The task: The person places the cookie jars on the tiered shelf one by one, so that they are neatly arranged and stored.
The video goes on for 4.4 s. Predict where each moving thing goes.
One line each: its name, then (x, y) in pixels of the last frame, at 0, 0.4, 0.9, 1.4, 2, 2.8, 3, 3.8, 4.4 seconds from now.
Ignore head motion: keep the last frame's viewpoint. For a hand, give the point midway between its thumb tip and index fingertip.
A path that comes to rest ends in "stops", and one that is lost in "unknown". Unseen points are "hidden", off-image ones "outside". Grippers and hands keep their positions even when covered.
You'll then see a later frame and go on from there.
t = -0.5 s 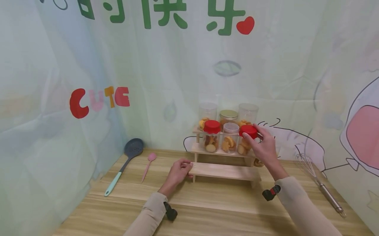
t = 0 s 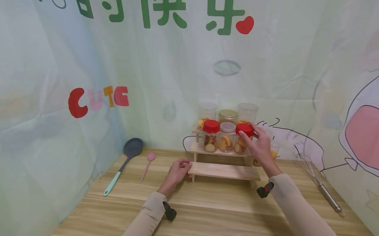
small clear jar of orange cookies: (274, 152) (274, 152) (274, 152) (274, 152) (274, 152) (272, 153) (273, 151) (281, 134) (266, 144)
right hand: (237, 127) (237, 128) (238, 129) (263, 123) (272, 138) (267, 142) (269, 139) (276, 121) (263, 132)

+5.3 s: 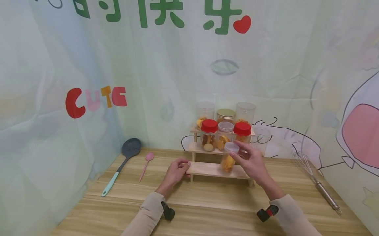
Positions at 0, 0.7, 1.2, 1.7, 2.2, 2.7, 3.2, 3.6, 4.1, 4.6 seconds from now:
small clear jar of orange cookies: (229, 158) (221, 158) stops
tall clear jar of patterned cookies: (260, 142) (260, 142) (260, 142) (260, 142) (260, 142) (259, 146) (258, 145) (260, 144) (265, 142) (253, 149)
right hand: (224, 147) (215, 147) (216, 148) (236, 138) (260, 129) (260, 129) (255, 132) (258, 130) (266, 127) (255, 134)

